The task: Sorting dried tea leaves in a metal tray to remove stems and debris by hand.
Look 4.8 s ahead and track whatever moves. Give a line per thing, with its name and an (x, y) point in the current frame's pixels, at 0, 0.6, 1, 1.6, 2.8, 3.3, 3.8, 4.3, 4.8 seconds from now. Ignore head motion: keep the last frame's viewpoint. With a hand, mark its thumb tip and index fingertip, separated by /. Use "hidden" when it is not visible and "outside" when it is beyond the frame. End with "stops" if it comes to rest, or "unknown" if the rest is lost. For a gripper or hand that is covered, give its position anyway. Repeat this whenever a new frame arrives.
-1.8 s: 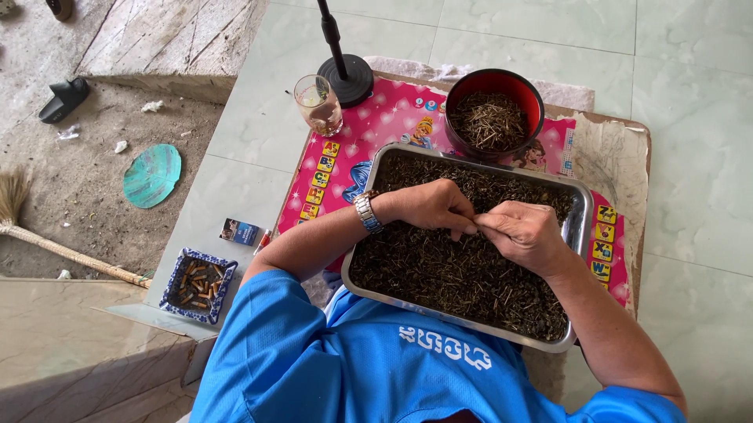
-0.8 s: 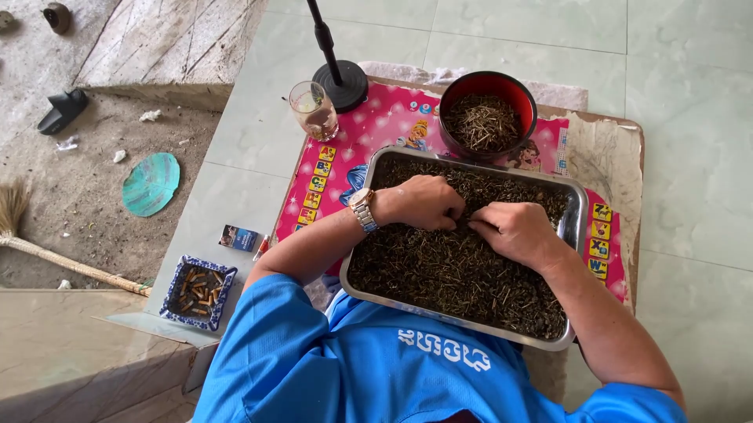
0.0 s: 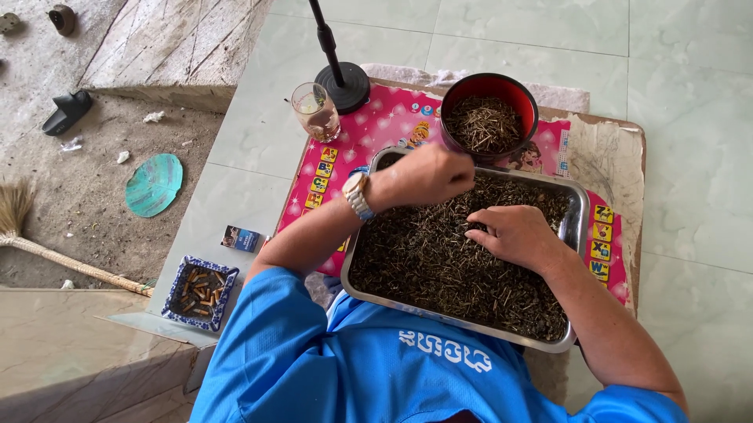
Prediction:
thin dried tea stem: hidden hidden hidden hidden (462, 223) (465, 216) (470, 213) (471, 212) (506, 107)
left hand: (471, 183)/(461, 183) (465, 201)/(462, 195) (456, 228)/(456, 221) (454, 219)/(455, 214) (454, 227)/(455, 217) (452, 220)/(450, 215) (468, 225)/(463, 216) (469, 214)/(476, 217) (503, 121)/(507, 109)
right hand: (468, 232)/(469, 220) (469, 233)/(472, 229) (468, 238)/(472, 234) (472, 215)/(475, 218) (466, 230)/(468, 227) (471, 225)/(475, 224) (470, 213)/(473, 213) (469, 212)/(469, 207) (459, 233)/(463, 216)

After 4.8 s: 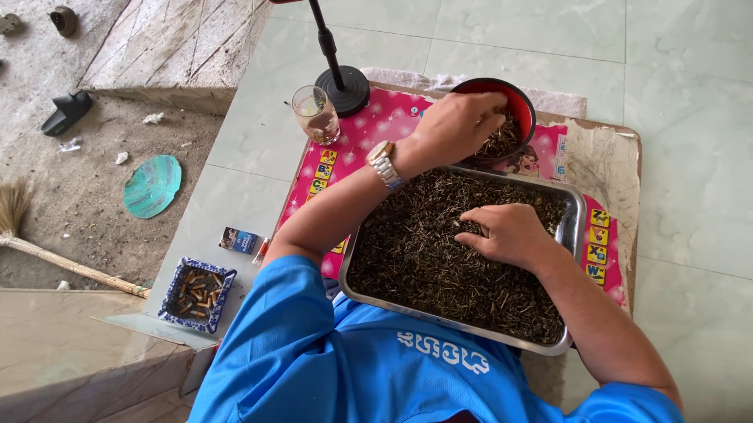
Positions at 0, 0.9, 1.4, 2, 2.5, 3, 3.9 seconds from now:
left hand: (501, 125)/(504, 113) (459, 216)/(449, 219) (511, 134)/(510, 127) (457, 217)/(455, 209) (451, 224)/(447, 219) (464, 204)/(456, 204) (446, 218)/(443, 213)
right hand: (456, 235)/(460, 218) (462, 238)/(471, 231) (461, 230)/(463, 230) (462, 228)/(464, 224) (463, 232)/(465, 226) (461, 237)/(459, 228) (468, 223)/(468, 217)

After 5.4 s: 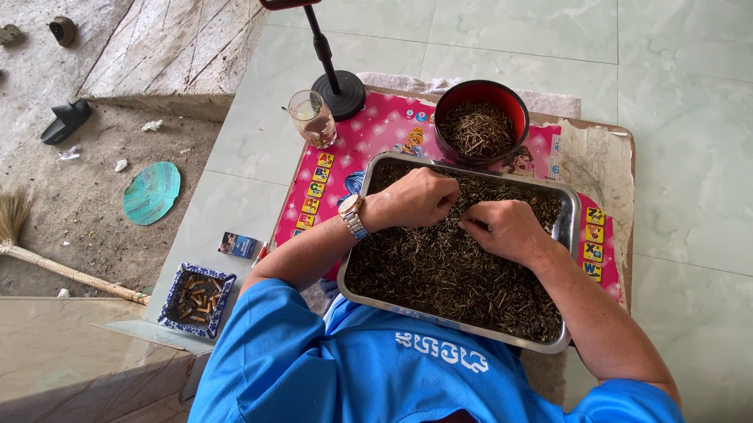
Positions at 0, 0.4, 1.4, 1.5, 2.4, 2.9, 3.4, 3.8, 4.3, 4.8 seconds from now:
left hand: (451, 204)/(447, 203) (456, 206)/(452, 203) (462, 170)/(458, 169) (449, 207)/(447, 207) (448, 243)/(453, 235) (451, 222)/(457, 217) (453, 219)/(461, 213) (447, 206)/(444, 209) (445, 158)/(443, 163) (445, 219)/(452, 208)
right hand: (464, 223)/(467, 220) (463, 224)/(466, 220) (489, 190)/(493, 182) (488, 226)/(490, 217) (470, 230)/(470, 227) (471, 226)/(468, 223) (469, 225)/(460, 218) (488, 203)/(482, 195) (517, 173)/(515, 144) (480, 152)/(478, 114)

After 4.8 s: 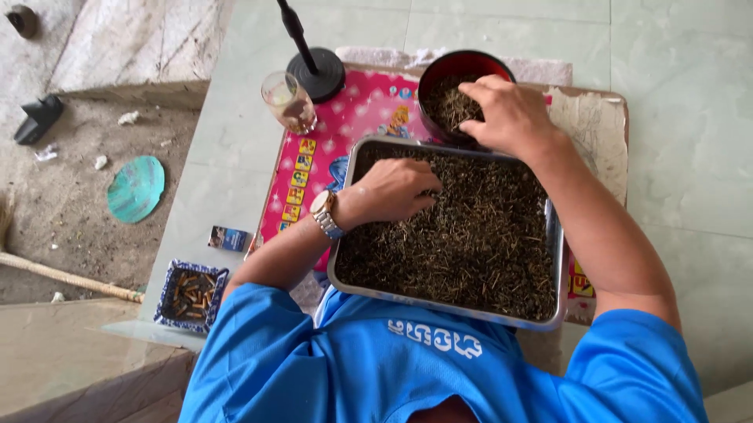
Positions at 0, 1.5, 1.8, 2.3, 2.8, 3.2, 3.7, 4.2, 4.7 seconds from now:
left hand: (433, 197)/(439, 185) (444, 191)/(437, 189) (441, 199)/(435, 189) (433, 197)/(428, 191) (431, 196)/(428, 193) (442, 180)/(436, 182) (462, 141)/(466, 128) (427, 202)/(428, 194) (431, 191)/(427, 188)
right hand: (467, 124)/(462, 83) (456, 200)/(454, 189) (460, 188)/(461, 175) (456, 200)/(463, 193) (460, 197)/(462, 194) (459, 195)/(458, 191) (458, 193)/(456, 190) (472, 102)/(472, 80) (457, 204)/(461, 196)

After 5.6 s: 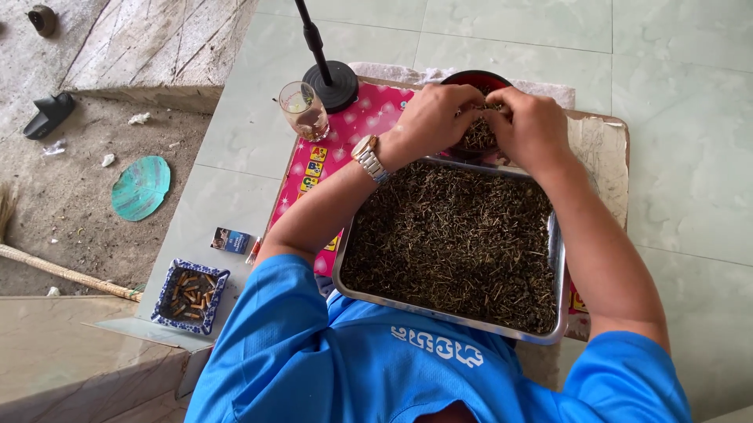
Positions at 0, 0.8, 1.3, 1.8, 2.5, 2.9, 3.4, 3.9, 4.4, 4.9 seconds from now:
left hand: (473, 120)/(476, 118) (425, 263)/(453, 216) (436, 208)/(440, 204) (445, 204)/(443, 204) (443, 207)/(440, 206) (444, 204)/(439, 203) (469, 164)/(459, 160) (465, 182)/(464, 177) (429, 201)/(428, 199) (438, 207)/(436, 209)
right hand: (481, 118)/(487, 110) (490, 266)/(456, 211) (469, 215)/(468, 197) (463, 211)/(462, 198) (465, 212)/(466, 209) (468, 204)/(470, 203) (468, 209)/(472, 207) (468, 206)/(472, 204) (473, 136)/(478, 115) (465, 228)/(467, 221)

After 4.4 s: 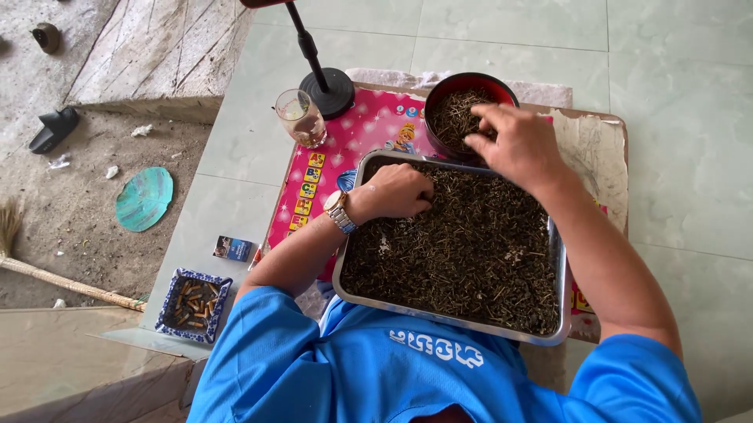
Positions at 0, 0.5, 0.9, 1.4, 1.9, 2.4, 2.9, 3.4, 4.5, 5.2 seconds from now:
left hand: (428, 204)/(427, 202) (436, 210)/(434, 212) (459, 151)/(454, 147) (437, 178)/(437, 172) (444, 213)/(446, 194) (443, 208)/(439, 202) (439, 206)/(437, 202) (438, 204)/(436, 200) (444, 181)/(438, 181) (441, 211)/(439, 205)
right hand: (470, 138)/(474, 117) (464, 229)/(467, 223) (461, 225)/(465, 222) (487, 133)/(490, 134) (464, 215)/(467, 197) (464, 206)/(465, 204) (465, 199)/(468, 203) (462, 207)/(464, 203) (472, 184)/(473, 187) (474, 216)/(476, 207)

